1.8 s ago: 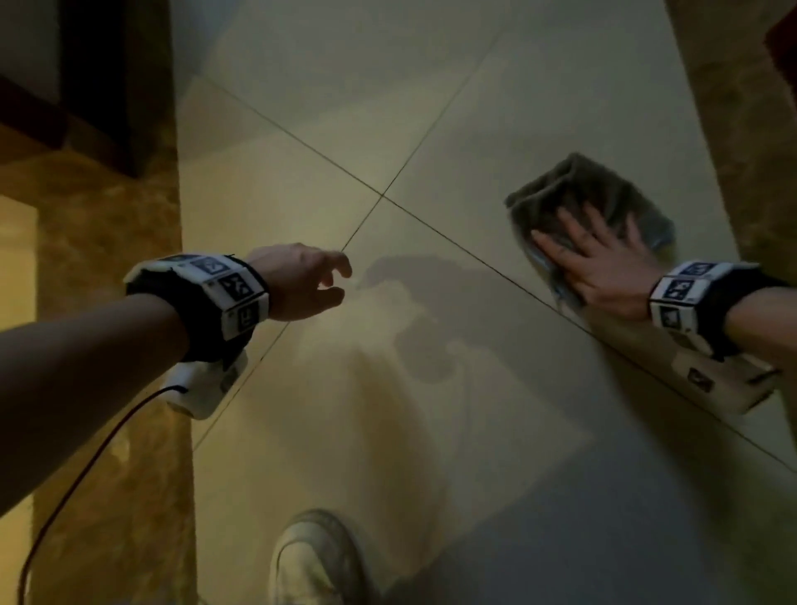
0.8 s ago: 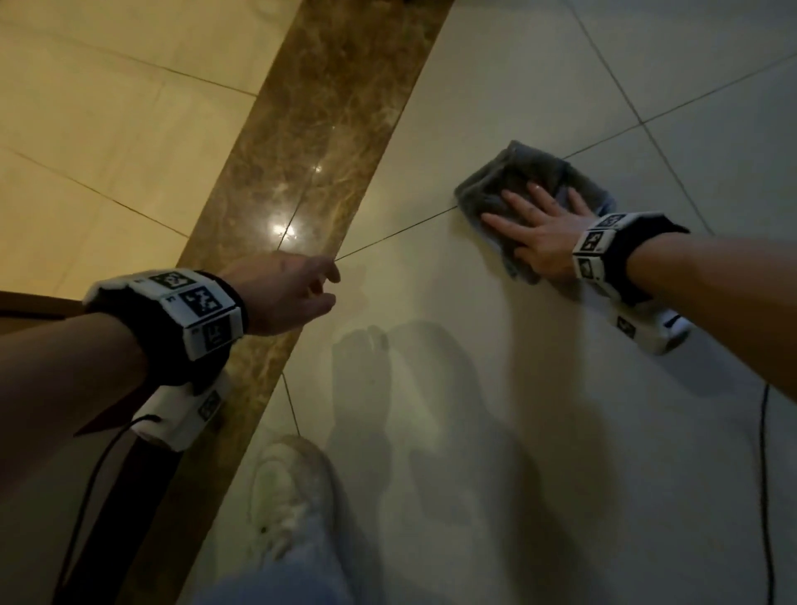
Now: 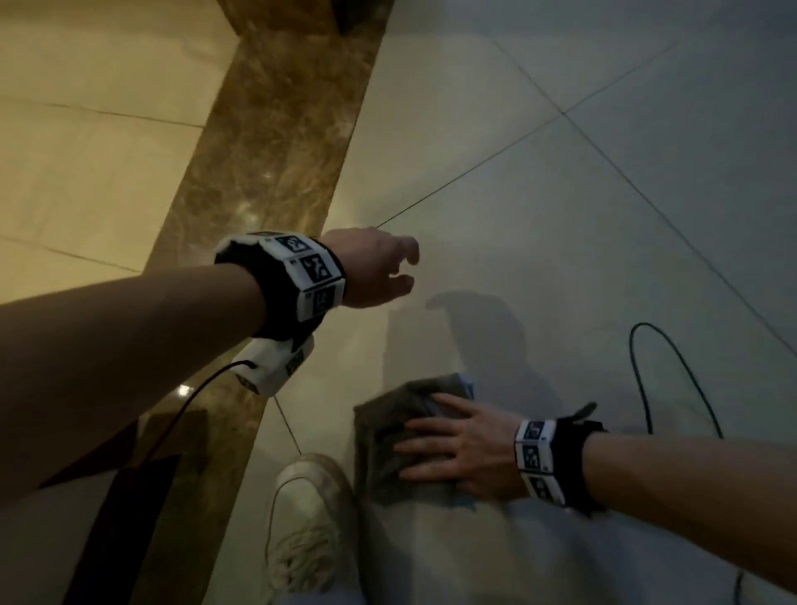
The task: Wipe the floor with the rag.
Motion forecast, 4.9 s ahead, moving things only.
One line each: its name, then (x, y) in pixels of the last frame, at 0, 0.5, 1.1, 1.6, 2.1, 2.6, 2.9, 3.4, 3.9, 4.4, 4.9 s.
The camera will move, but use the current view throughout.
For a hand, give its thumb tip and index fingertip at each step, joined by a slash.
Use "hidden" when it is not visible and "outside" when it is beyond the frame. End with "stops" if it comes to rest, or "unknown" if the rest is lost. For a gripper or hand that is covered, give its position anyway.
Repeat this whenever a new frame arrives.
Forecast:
gray rag: (406, 434) (441, 256) (378, 495) (633, 555) outside outside outside (622, 536) (355, 588) (443, 476) outside
left hand: (414, 278)/(416, 259) (300, 385)/(302, 362) (427, 380)/(438, 360) (528, 493)/(540, 467) (619, 586)/(627, 552) (587, 552)/(592, 524) (584, 572)/(589, 542) (501, 522)/(509, 490) (272, 575)/(283, 528) (301, 565)/(312, 517) (252, 582)/(262, 533)
right hand: (470, 488)/(415, 464) (439, 303)/(416, 265) (402, 597)/(366, 547) outside/(593, 553) outside outside outside outside/(585, 541) outside (432, 526)/(418, 465) outside

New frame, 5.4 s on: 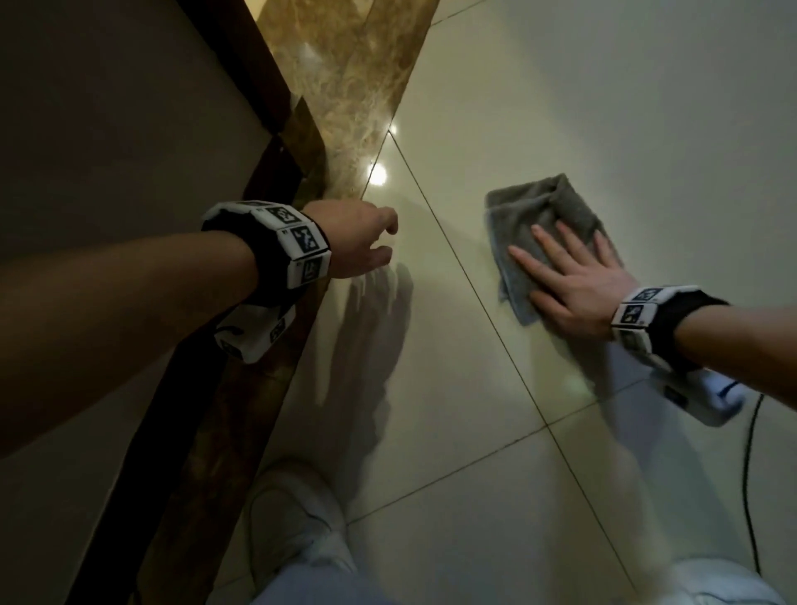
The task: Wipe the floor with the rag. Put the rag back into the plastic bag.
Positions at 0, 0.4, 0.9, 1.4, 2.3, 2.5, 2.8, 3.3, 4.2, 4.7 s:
gray rag: (543, 237) (460, 433) (607, 299) (590, 391) (760, 384) hidden hidden hidden hidden hidden
left hand: (395, 245)/(395, 221) (446, 266)/(448, 244) (474, 267)/(478, 248) (557, 346)/(546, 311) (713, 344)/(678, 333) unknown
right hand: (531, 289)/(517, 244) (535, 476)/(461, 458) (621, 386)/(577, 324) (618, 373)/(609, 327) outside unknown

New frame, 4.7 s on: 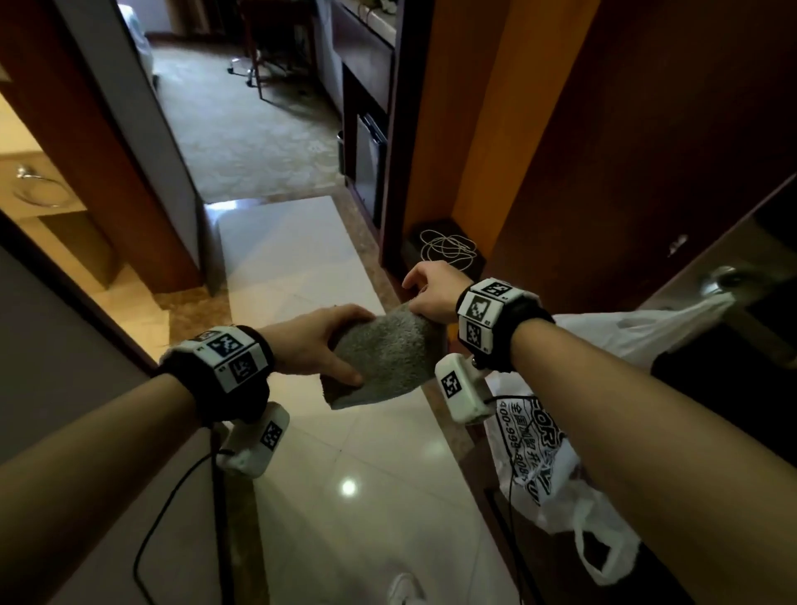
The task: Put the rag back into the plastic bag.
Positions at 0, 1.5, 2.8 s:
gray rag: (384, 358) (648, 491) (574, 479)
white printed plastic bag: (573, 430) (573, 430) (582, 406)
left hand: (362, 380)/(379, 323) (636, 445)/(629, 415) (569, 457)/(561, 452)
right hand: (410, 303)/(402, 285) (655, 495)/(641, 475) (572, 452)/(567, 432)

